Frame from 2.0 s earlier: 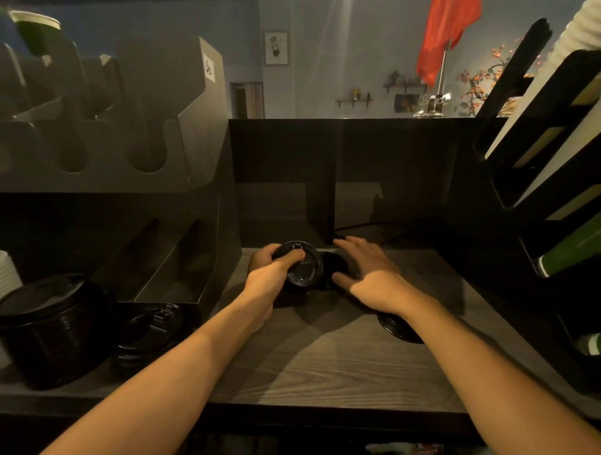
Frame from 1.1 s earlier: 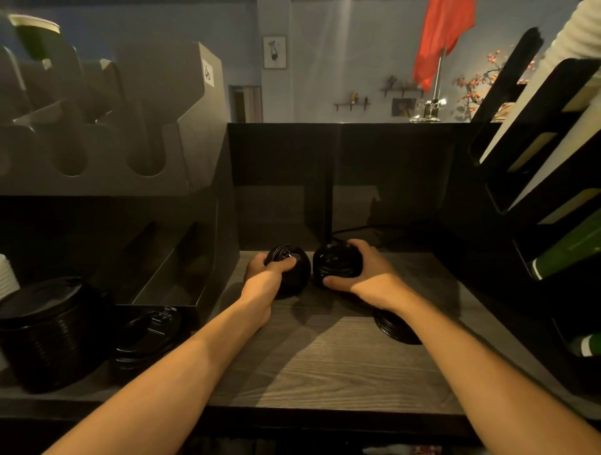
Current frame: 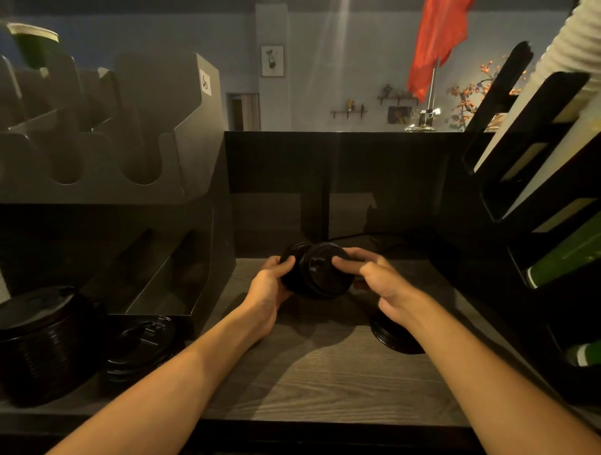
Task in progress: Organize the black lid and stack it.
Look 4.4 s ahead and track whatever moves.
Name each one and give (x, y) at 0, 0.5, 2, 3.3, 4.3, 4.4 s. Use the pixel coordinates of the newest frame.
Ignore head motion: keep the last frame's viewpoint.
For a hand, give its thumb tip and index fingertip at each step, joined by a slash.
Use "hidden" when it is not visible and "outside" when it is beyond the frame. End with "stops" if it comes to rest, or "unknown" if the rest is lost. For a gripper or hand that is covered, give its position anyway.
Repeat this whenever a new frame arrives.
stack of black sip lids: (295, 268) (307, 269) (333, 291) (321, 287) (325, 283) (325, 282)
black cup lid: (396, 333) (396, 333) (386, 321) (339, 281) hidden hidden
left hand: (295, 261)/(298, 259) (302, 245)/(305, 254) (329, 285)/(328, 281) (332, 269)/(327, 263) (324, 278)/(322, 263) (326, 277)/(325, 264)
right hand: (332, 260)/(333, 252) (326, 262)/(328, 267) (367, 315)/(371, 297) (338, 282)/(328, 248) (326, 272)/(326, 254) (326, 274)/(326, 254)

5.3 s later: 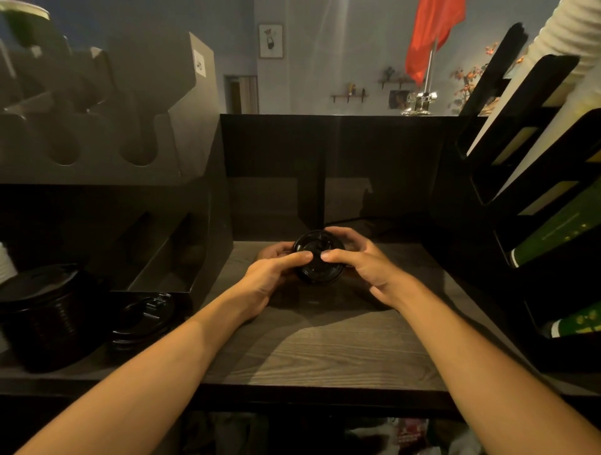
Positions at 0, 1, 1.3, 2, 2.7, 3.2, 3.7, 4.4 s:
stack of black sip lids: (318, 257) (142, 291) (105, 301) (142, 303) (147, 310) stops
left hand: (311, 256)/(308, 247) (111, 289)/(92, 270) (61, 301)/(52, 282) (160, 339)/(90, 295) (163, 329)/(103, 301) (164, 323)/(106, 298) (157, 326)/(105, 300) (133, 324)/(74, 294)
right hand: (320, 253)/(322, 228) (142, 262)/(151, 260) (101, 290)/(124, 270) (142, 266)/(161, 274) (138, 278)/(173, 302) (142, 281)/(174, 288) (136, 281)/(172, 294) (173, 269)/(186, 286)

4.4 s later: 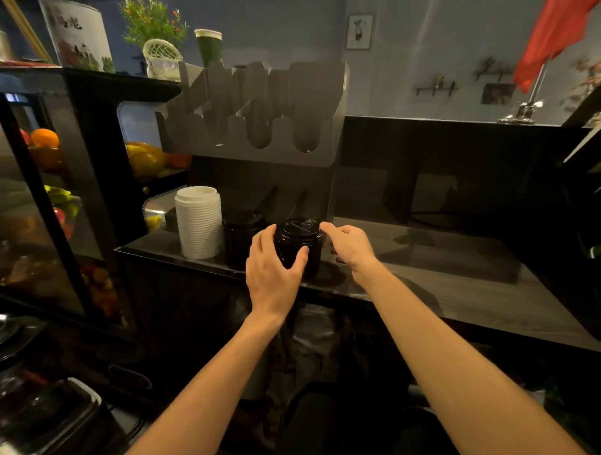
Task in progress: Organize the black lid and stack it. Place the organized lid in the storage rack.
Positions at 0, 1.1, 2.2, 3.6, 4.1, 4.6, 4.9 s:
stack of black sip lids: (300, 244) (300, 244) (300, 244) (297, 244) (293, 243) (305, 197) (298, 131)
left hand: (305, 246)/(273, 225) (392, 255)/(390, 252) (398, 190)/(401, 196) (289, 241)/(275, 260) (287, 232)/(283, 256) (298, 176)/(297, 220) (284, 113)/(297, 147)
right hand: (322, 220)/(324, 234) (400, 258)/(401, 263) (426, 181)/(417, 189) (292, 222)/(310, 239) (289, 227)/(308, 244) (299, 173)/(306, 195) (288, 109)/(300, 126)

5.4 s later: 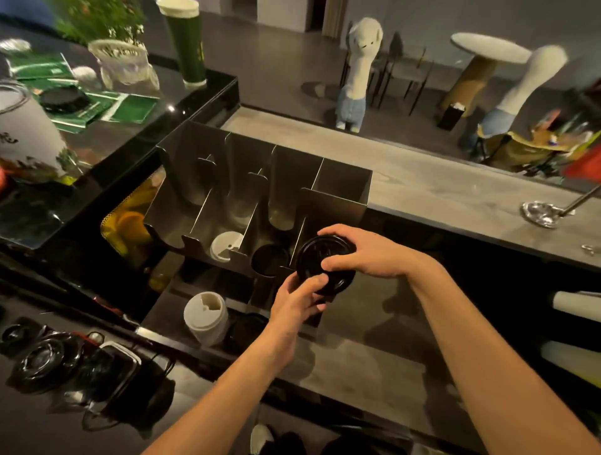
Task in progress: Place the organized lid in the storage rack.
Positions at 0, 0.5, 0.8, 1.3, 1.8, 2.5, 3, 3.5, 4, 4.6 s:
left hand: (329, 278)/(316, 268) (327, 271)/(319, 275) (325, 262)/(316, 274) (320, 259)/(294, 279) (325, 260)/(289, 285) (322, 264)/(285, 289) (325, 257)/(289, 285) (286, 280)/(273, 291) (240, 332)/(236, 340) (243, 327)/(237, 336)
right hand: (318, 260)/(315, 233) (314, 255)/(310, 238) (308, 251)/(312, 243) (321, 257)/(310, 233) (330, 240)/(322, 229) (332, 248)/(328, 233) (325, 250)/(325, 239) (309, 255)/(307, 255) (260, 321)/(264, 313) (251, 330)/(281, 327)

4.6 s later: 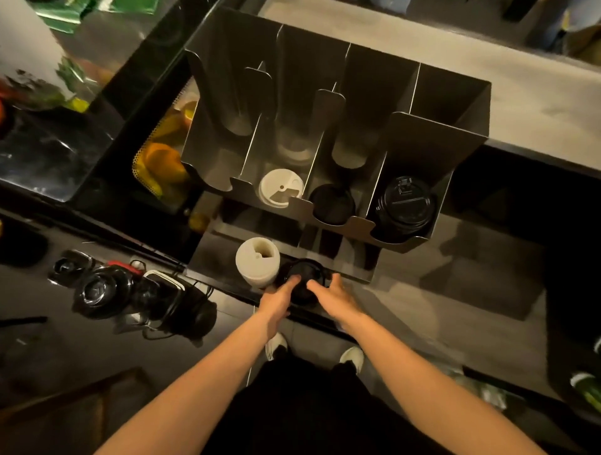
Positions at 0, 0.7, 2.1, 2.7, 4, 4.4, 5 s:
stack of flat black lids: (304, 281) (302, 283) (326, 226) (341, 179) (344, 182) (343, 187) (341, 186)
left hand: (299, 274)/(289, 280) (293, 277)/(292, 285) (315, 228)/(324, 216) (337, 174)/(337, 184) (345, 176)/(319, 225) (344, 181)/(312, 220) (346, 174)/(304, 165)
right hand: (308, 278)/(334, 272) (299, 284)/(335, 278) (328, 239)/(350, 199) (347, 165)/(355, 142) (343, 163)/(350, 148) (347, 165)/(352, 156) (342, 166)/(349, 155)

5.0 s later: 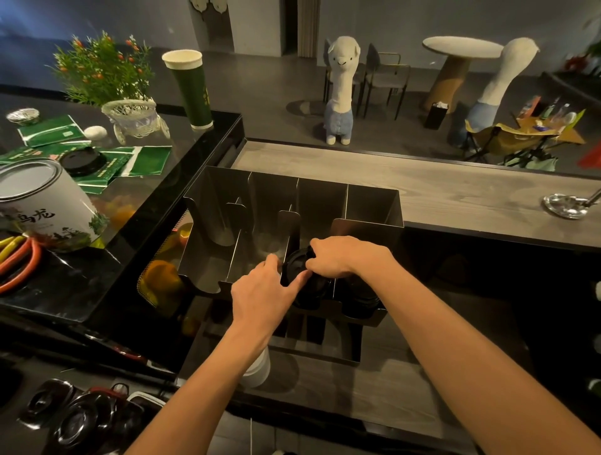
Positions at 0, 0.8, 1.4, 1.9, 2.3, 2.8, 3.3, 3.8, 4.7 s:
left hand: (307, 267)/(276, 263) (305, 271)/(292, 257) (302, 268)/(296, 251) (301, 270)/(298, 248) (297, 269)/(299, 249) (302, 274)/(298, 257) stops
right hand: (305, 260)/(311, 251) (310, 257)/(303, 241) (311, 252)/(315, 244) (302, 270)/(303, 239) (297, 284)/(310, 250) (306, 294)/(305, 252) (308, 299)/(307, 257) (310, 298)/(305, 267) (305, 289)/(310, 257)

